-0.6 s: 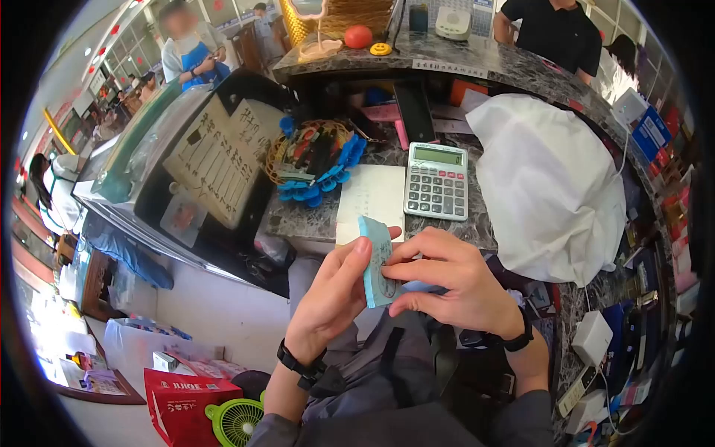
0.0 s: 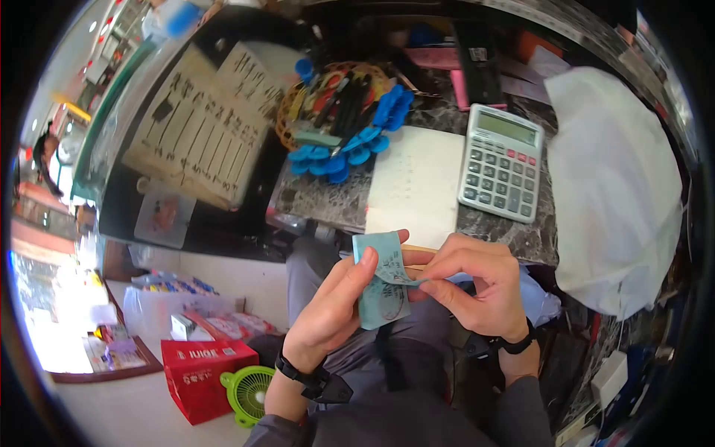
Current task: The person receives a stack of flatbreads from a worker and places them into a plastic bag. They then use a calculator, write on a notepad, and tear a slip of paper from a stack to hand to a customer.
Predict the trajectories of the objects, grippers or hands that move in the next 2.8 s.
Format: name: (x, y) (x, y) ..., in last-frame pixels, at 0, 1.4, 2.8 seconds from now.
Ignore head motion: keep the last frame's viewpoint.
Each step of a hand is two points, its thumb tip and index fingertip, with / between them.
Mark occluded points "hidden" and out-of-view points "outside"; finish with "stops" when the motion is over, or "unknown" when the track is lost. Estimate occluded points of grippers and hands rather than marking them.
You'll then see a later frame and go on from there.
pad of light blue paper slips: (380, 282) (459, 15) hidden
single light blue paper slip: (395, 272) (626, 21) (592, 27)
left hand: (367, 238)/(407, 232) outside/(492, 25) (413, 190)/(390, 178)

